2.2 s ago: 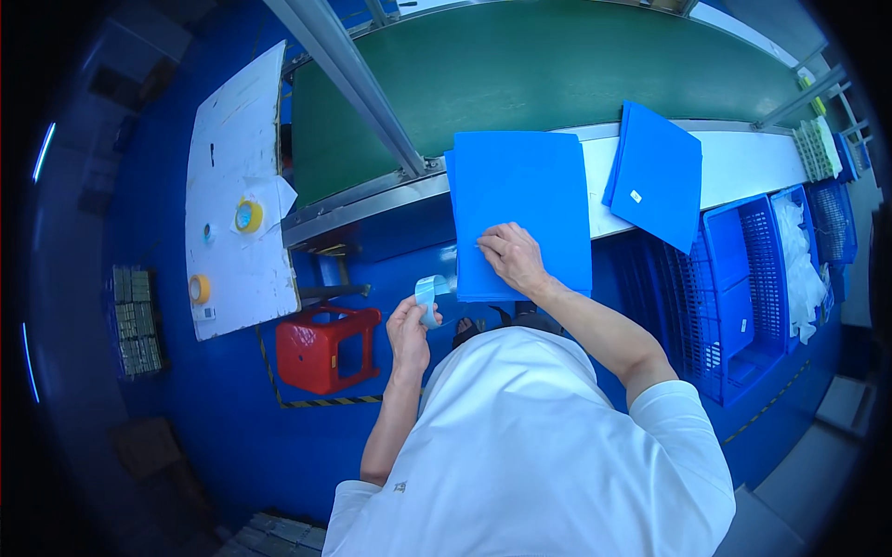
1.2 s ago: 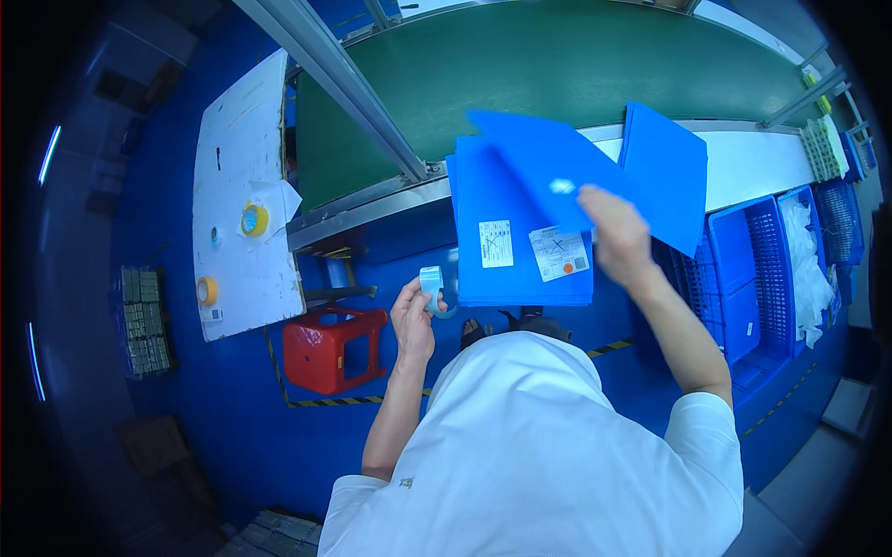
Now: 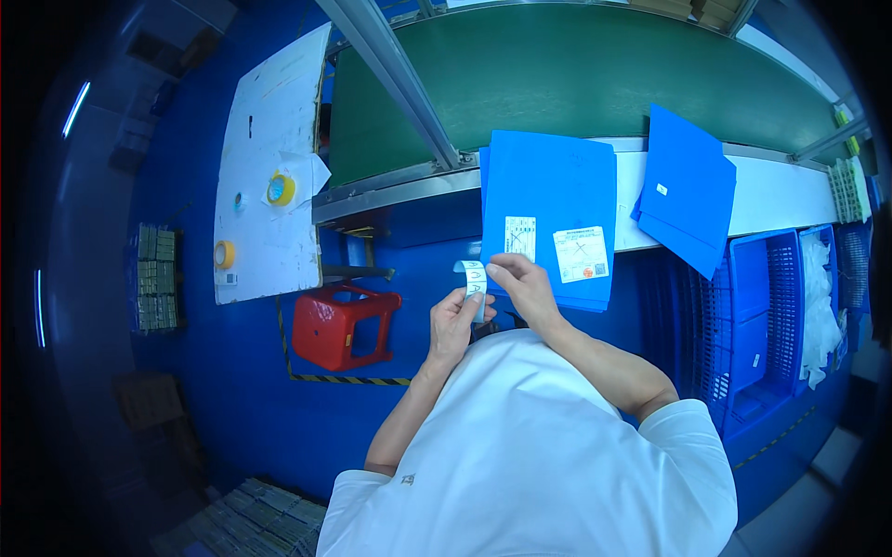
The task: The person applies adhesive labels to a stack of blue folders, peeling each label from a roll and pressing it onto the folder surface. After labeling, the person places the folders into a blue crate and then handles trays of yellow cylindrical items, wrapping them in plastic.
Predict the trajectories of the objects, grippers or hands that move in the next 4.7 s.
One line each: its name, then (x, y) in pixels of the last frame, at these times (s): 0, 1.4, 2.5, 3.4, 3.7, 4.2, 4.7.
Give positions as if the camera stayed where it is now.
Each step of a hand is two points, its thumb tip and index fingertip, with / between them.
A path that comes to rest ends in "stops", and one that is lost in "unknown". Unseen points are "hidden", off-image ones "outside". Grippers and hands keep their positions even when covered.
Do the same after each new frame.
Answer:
light blue label backing strip: (475, 285) (458, 316) (457, 306) (457, 279) (456, 272) (470, 283) (468, 283)
blue folder with two large labels: (552, 220) (552, 220) (552, 220) (660, 153) (685, 178) stops
left hand: (478, 294)/(487, 294) (455, 319)/(463, 309) (454, 311)/(462, 302) (457, 282)/(461, 265) (458, 279)/(459, 258) (468, 289)/(471, 263) (475, 288)/(479, 276)
right hand: (492, 273)/(489, 269) (523, 171)/(526, 157) (513, 228)/(521, 181) (682, 212)/(677, 191) (669, 219)/(669, 202) (477, 272)/(472, 256) (477, 269)/(469, 267)

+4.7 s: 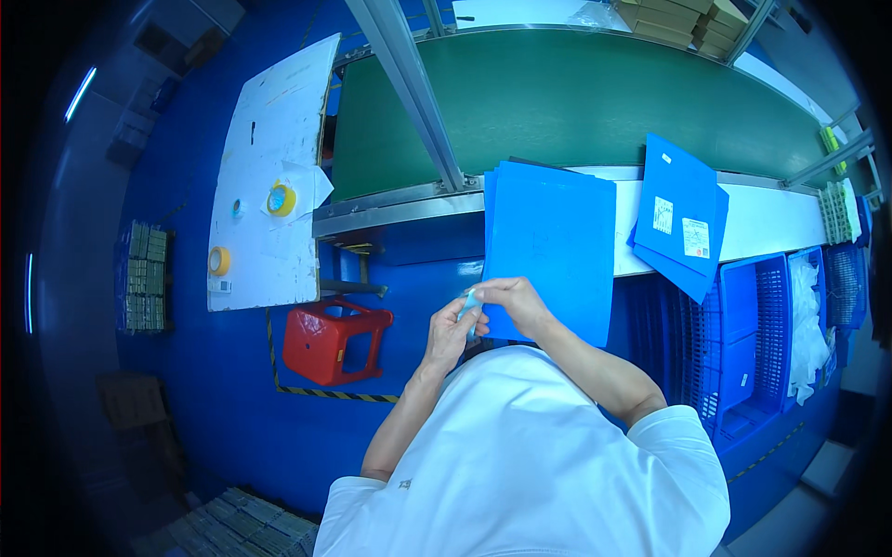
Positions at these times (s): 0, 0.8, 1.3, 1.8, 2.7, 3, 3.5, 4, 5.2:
light blue label backing strip: (471, 305) (457, 316) (455, 300) (457, 303) (458, 298) (467, 312) (477, 317) (457, 322) (454, 292)
blue folder with one small label: (552, 251) (552, 251) (565, 258) (688, 207) (675, 211) (675, 211) (675, 211) (675, 211) hidden
left hand: (478, 310)/(481, 298) (461, 315)/(464, 304) (457, 303)/(461, 295) (459, 308)/(463, 300) (463, 305)/(469, 299) (467, 315)/(478, 309) (471, 325)/(482, 316) (455, 328)/(465, 321) (457, 302)/(461, 284)
right hand: (480, 291)/(472, 289) (519, 248)/(521, 214) (557, 338)/(545, 308) (673, 256)/(672, 242) (468, 284)/(465, 284) (476, 316)/(467, 299) (491, 300)/(485, 297) (511, 299)/(510, 286) (601, 249)/(599, 245)

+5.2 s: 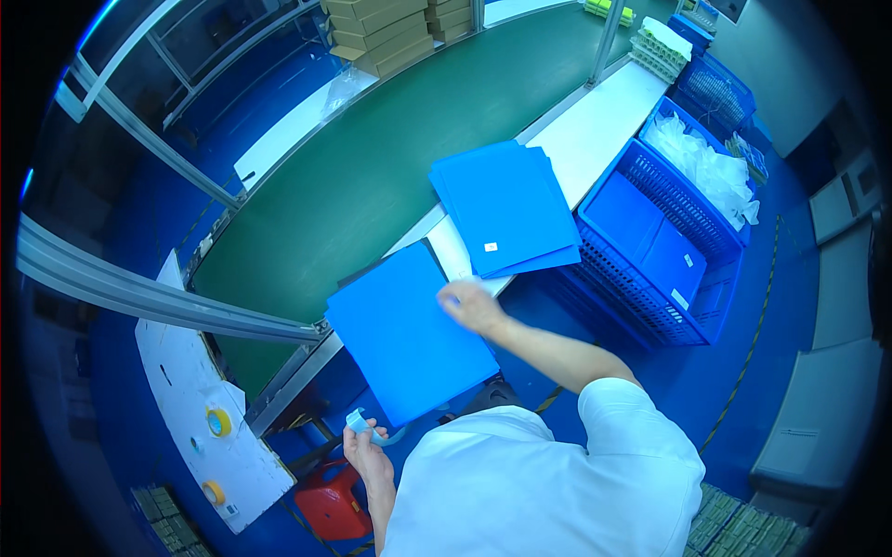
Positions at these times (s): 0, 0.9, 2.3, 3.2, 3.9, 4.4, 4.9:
light blue label backing strip: (361, 425) (367, 430) (390, 441) (383, 421) (399, 428) (403, 428) (407, 460)
left hand: (369, 430)/(362, 416) (374, 435)/(380, 425) (390, 446)/(391, 435) (385, 428)/(377, 411) (392, 424)/(399, 415) (399, 429)/(404, 422) (403, 461)/(406, 455)
right hand: (444, 306)/(442, 303) (372, 428)/(363, 415) (432, 420)/(410, 398) (449, 322)/(440, 308) (397, 418)/(390, 415) (392, 390)/(390, 393) (362, 302)/(361, 298)

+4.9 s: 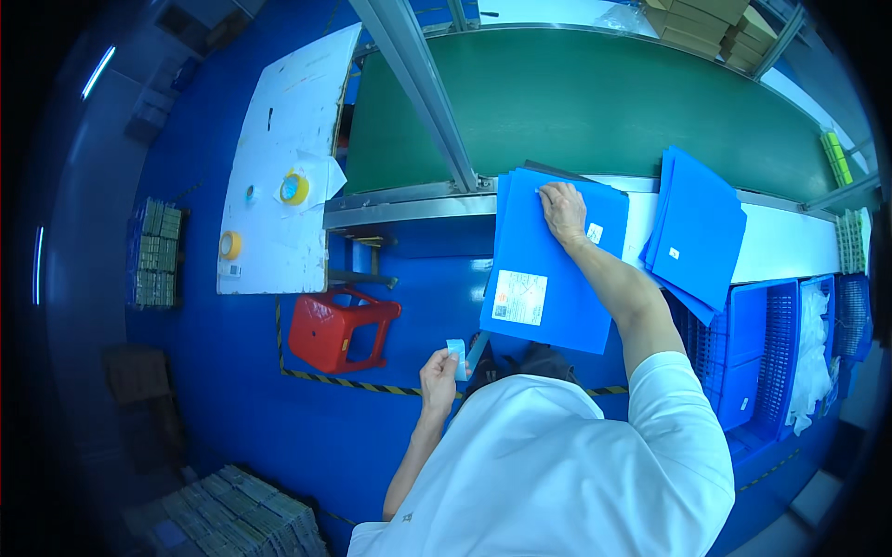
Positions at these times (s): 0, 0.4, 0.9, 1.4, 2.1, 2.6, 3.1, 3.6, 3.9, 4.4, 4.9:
light blue label backing strip: (457, 356) (473, 347) (456, 325) (430, 310) (284, 362) (220, 327) (269, 251) (247, 186) (283, 178) (287, 205) (280, 214)
blue folder with one large and two small labels: (555, 260) (555, 260) (562, 276) (697, 180) (700, 233) stops
left hand: (455, 355)/(460, 351) (471, 344)/(476, 340) (452, 318)/(458, 317) (417, 295)/(423, 294) (215, 342)/(215, 337) (292, 318)/(285, 294) (308, 249)/(306, 242) (262, 186)/(268, 186) (304, 190)/(306, 187) (299, 194)/(303, 191) (416, 223)/(418, 208)
right hand: (541, 196)/(543, 192) (534, 225)/(537, 206) (542, 363)/(535, 322) (710, 256)/(708, 238) (375, 365)/(368, 356) (271, 290)/(261, 288) (307, 269)/(307, 267) (320, 222)/(323, 220) (362, 259)/(365, 257) (407, 296)/(413, 295) (592, 385)/(588, 382)

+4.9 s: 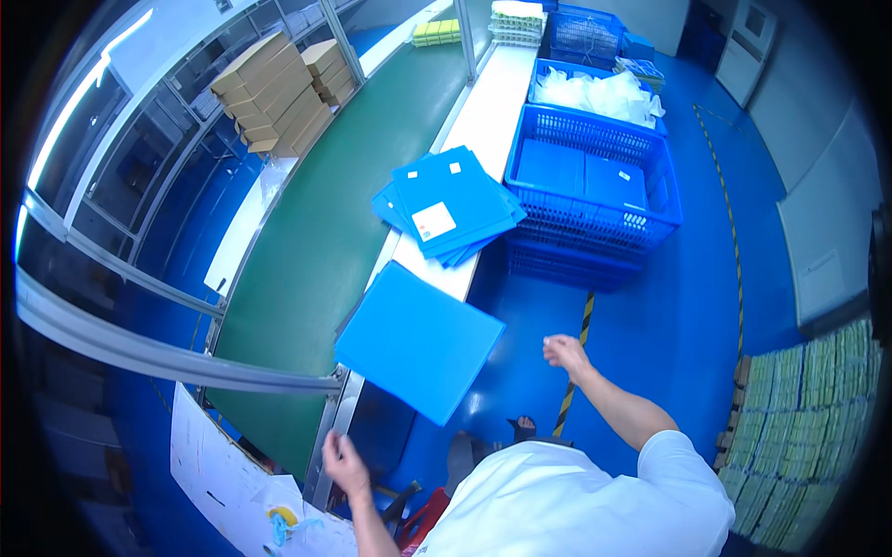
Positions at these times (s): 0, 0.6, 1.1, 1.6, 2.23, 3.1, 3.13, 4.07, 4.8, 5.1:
blue folder with one large and two small labels: (449, 202) (449, 206) (437, 174) (427, 193) (599, 172) (729, 146) (729, 139) (659, 60) outside outside
stack of labeled blue folders: (447, 207) (446, 210) (435, 178) (423, 192) (598, 173) (728, 147) (728, 141) (658, 61) outside outside
left hand: (338, 439)/(329, 432) (417, 226)/(417, 235) (412, 223)/(407, 225) (404, 229)/(388, 218) (561, 172)/(552, 180) (711, 139)/(704, 148) (713, 134)/(706, 144) (650, 65)/(651, 74) (581, 28)/(582, 37) (572, 50)/(573, 56)
right hand: (544, 340)/(543, 343) (489, 208)/(513, 209) (485, 191)/(487, 186) (470, 184)/(463, 159) (634, 177)/(629, 179) (749, 158)/(743, 160) (751, 154)/(745, 157) (679, 72)/(674, 76) (598, 4)/(594, 6) outside

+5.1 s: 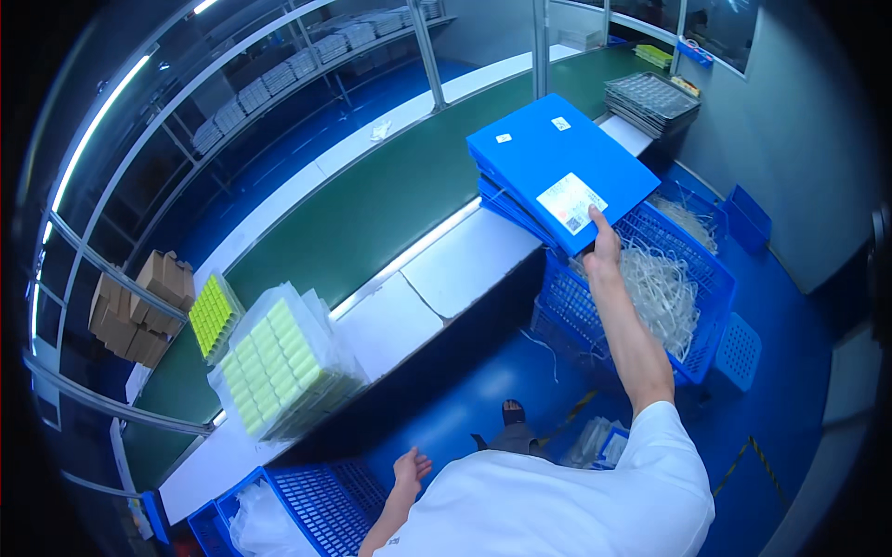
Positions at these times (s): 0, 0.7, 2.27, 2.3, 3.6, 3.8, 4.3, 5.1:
stack of labeled blue folders: (560, 173) (540, 166) stops
stacked trays of yellow cylinders: (215, 316) (215, 316) (215, 316) (215, 316) (235, 422) stops
left hand: (415, 447)/(418, 451) (354, 473)/(361, 476) (194, 380)/(211, 385) (196, 377)/(212, 380) (235, 470)/(247, 475) (244, 465)/(249, 466) (240, 465)/(241, 464) (246, 471)/(247, 476)
right hand: (592, 208)/(588, 204) (587, 233)/(586, 240) (235, 239)/(243, 235) (226, 260)/(237, 257) (257, 478)/(268, 472) (273, 471)/(283, 474) (274, 433)/(285, 437) (243, 381)/(247, 374)

